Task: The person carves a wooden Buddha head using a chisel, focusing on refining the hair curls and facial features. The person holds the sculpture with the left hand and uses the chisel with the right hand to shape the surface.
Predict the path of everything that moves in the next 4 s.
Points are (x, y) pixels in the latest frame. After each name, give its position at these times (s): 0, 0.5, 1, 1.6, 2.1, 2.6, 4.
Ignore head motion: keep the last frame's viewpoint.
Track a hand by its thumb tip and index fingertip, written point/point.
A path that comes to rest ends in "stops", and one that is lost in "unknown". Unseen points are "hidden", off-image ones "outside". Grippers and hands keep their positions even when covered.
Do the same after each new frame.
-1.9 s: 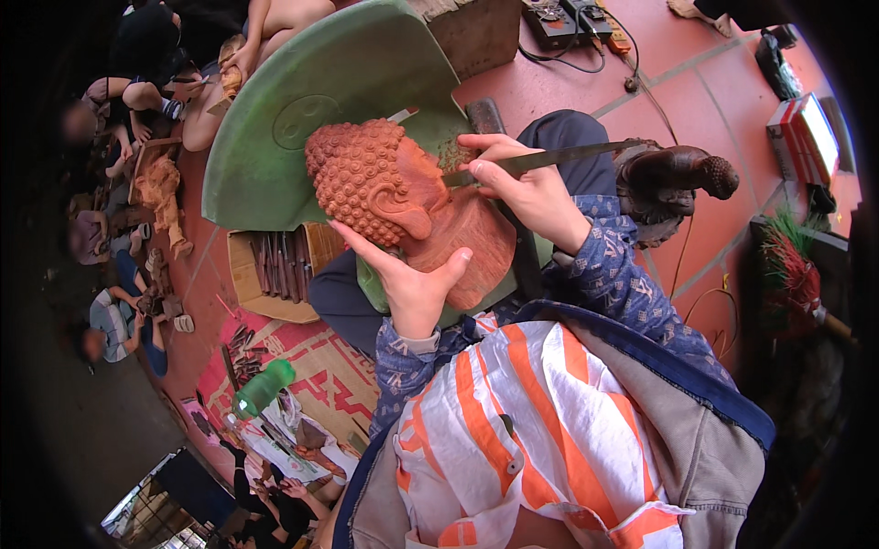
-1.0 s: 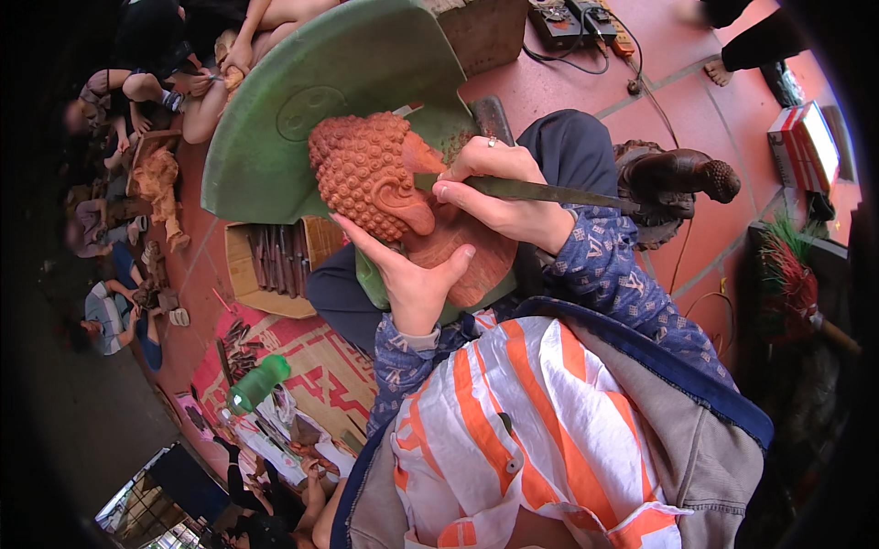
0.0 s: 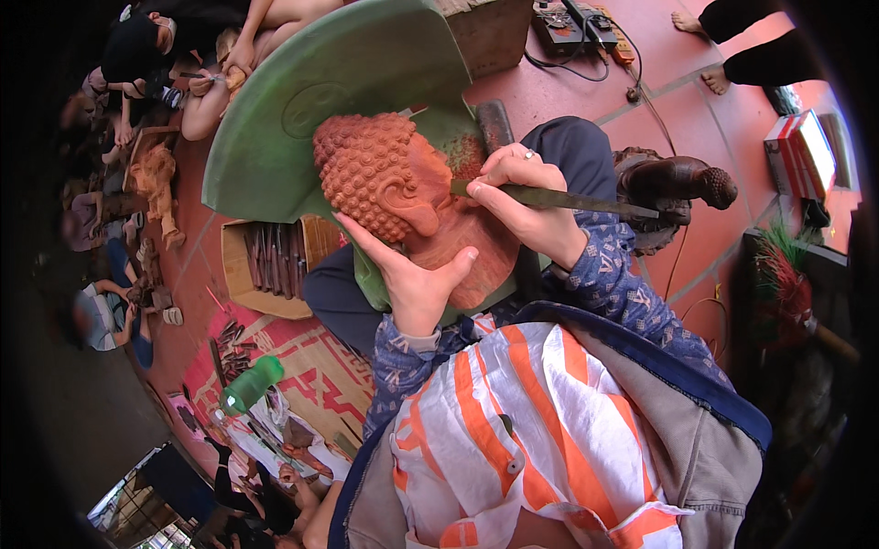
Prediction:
flat metal chisel: (552, 199) (527, 190) (551, 210) (529, 219) (548, 226) (538, 222) (535, 214)
right hand: (471, 192)/(481, 193) (457, 186)/(465, 184) (476, 198)/(485, 195) (460, 201)/(470, 199) (473, 206)/(482, 203) (463, 203)/(470, 201) (457, 213)/(468, 205)

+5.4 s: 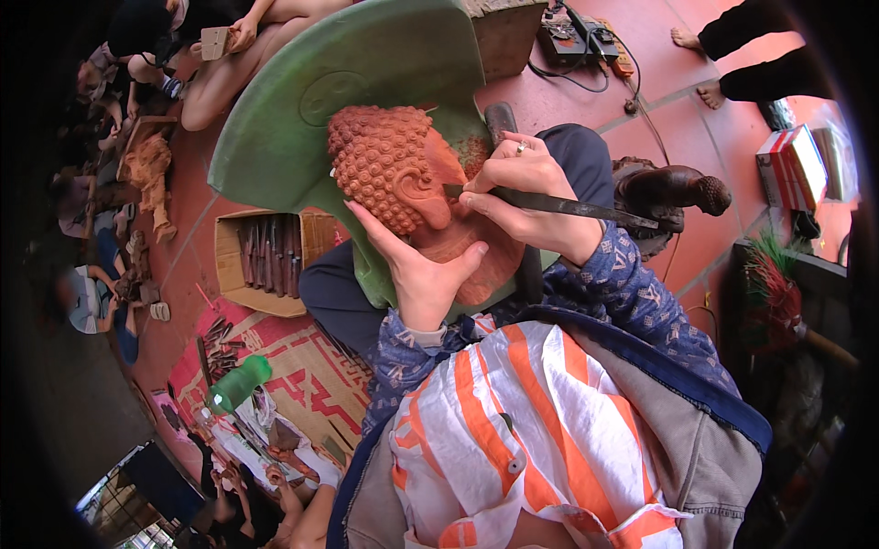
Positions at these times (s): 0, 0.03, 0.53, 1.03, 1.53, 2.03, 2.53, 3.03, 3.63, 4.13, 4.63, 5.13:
wooden Buddha head: (422, 192) (422, 192) (421, 193) (419, 195) (419, 195) (420, 195) (411, 203) (404, 199) (404, 186) stops
flat metal chisel: (549, 203) (549, 200) (553, 199) (552, 222) (543, 210) (566, 205) (540, 215) (536, 247) (503, 238) (536, 253) (507, 224) (527, 270)
right hand: (466, 202)/(479, 198) (466, 202)/(479, 198) (473, 198)/(484, 196) (478, 213)/(490, 213) (464, 209)/(476, 203) (499, 191)/(506, 189) (513, 189)/(487, 199) (485, 248)/(473, 245) (432, 207)/(443, 204) (463, 221)/(477, 217) (433, 198)/(447, 195) (465, 234)/(476, 235)

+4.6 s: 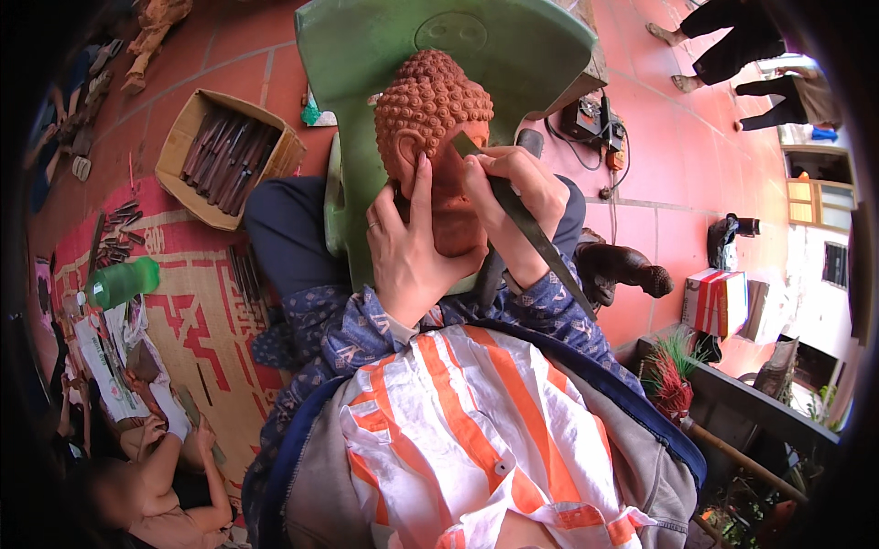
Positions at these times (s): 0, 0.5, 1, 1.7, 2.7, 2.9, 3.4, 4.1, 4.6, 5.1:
flat metal chisel: (523, 222) (519, 269) (528, 238) (534, 236) (526, 269) (519, 257) (512, 262) (519, 261) (527, 269) (519, 257)
right hand: (469, 169)/(486, 173) (475, 214)/(488, 220) (475, 188)/(490, 190) (478, 189)/(495, 194) (473, 212)/(485, 218) (471, 197)/(484, 202) (467, 207)/(480, 212) (470, 203)/(483, 208) (480, 216)/(493, 221) (472, 200)/(488, 205)

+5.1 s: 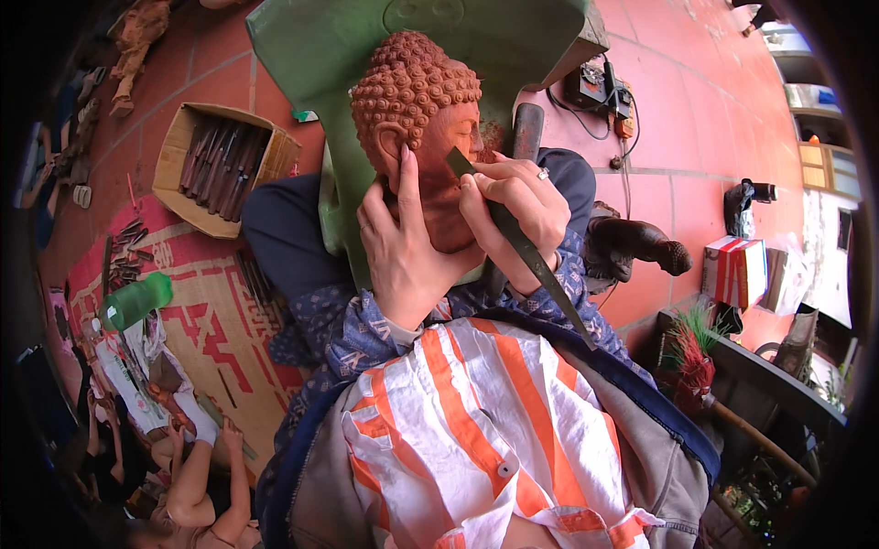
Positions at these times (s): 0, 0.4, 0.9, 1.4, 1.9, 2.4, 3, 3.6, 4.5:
flat metal chisel: (522, 246) (517, 262) (523, 257) (521, 265) (519, 257) (518, 260) (515, 237) (544, 251) (533, 242)
right hand: (467, 188)/(484, 192) (467, 204)/(484, 208) (469, 192)/(482, 197) (472, 203)/(488, 210) (465, 192)/(481, 198) (469, 198)/(482, 207) (461, 181)/(476, 188) (486, 199)/(501, 206) (469, 184)/(485, 185)

